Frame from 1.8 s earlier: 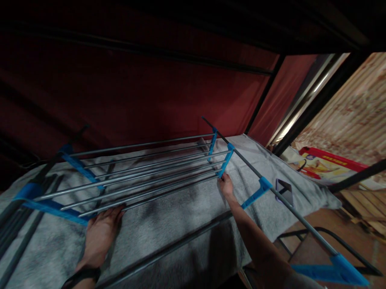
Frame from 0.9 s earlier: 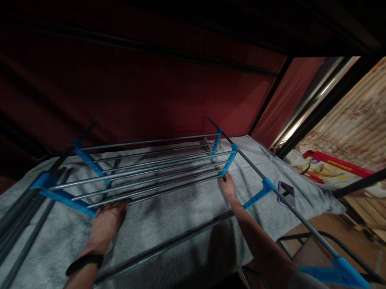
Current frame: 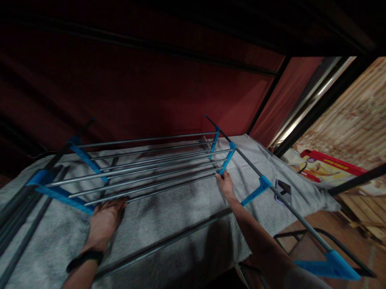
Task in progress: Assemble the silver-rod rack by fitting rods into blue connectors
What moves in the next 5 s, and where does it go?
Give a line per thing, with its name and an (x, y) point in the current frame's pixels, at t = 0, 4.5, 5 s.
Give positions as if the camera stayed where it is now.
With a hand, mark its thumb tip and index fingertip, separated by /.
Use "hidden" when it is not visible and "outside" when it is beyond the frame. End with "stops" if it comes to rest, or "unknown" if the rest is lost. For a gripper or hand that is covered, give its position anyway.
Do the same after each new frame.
silver rod: (164, 189) (171, 189) (172, 190)
left hand: (122, 204)/(126, 200) (135, 206)/(143, 199) (116, 218)/(123, 212)

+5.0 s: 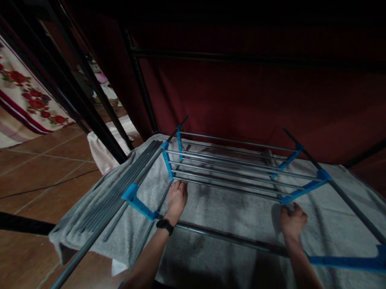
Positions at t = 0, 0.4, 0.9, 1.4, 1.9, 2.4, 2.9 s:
left hand: (182, 188)/(186, 185) (171, 182)/(172, 177) (172, 181)/(173, 180) stops

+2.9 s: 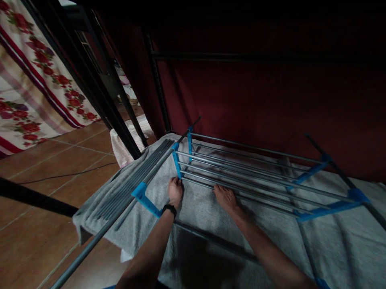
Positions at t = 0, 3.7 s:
silver-rod rack with blue connectors: (239, 181) (226, 175)
silver rod: (235, 194) (225, 190)

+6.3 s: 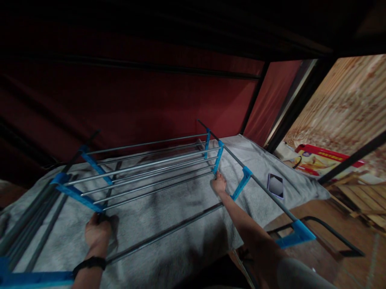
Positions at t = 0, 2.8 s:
left hand: (107, 219)/(103, 213) (90, 258)/(91, 266)
right hand: (216, 182)/(217, 173) (228, 188)/(228, 188)

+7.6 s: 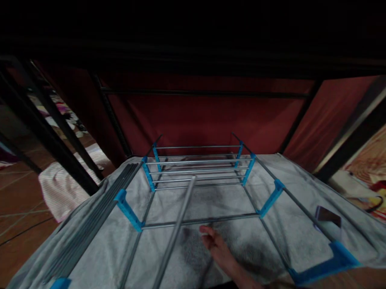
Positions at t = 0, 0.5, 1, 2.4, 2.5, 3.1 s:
silver rod: hidden (208, 238) (195, 225) (205, 207) stops
right hand: (204, 241)/(200, 230) (232, 206)/(227, 208) (235, 200)/(234, 200) (228, 206)/(226, 203) (224, 206)/(222, 202) (195, 224)/(190, 221)

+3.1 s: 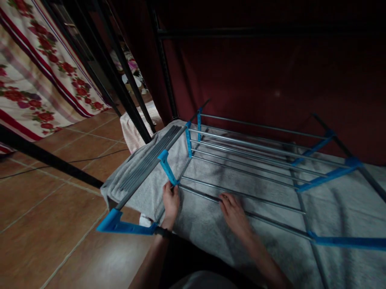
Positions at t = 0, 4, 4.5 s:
silver rod: (239, 193) (230, 193) (237, 198)
right hand: (223, 203)/(218, 197) (243, 201)/(244, 202) (241, 202)/(240, 203)

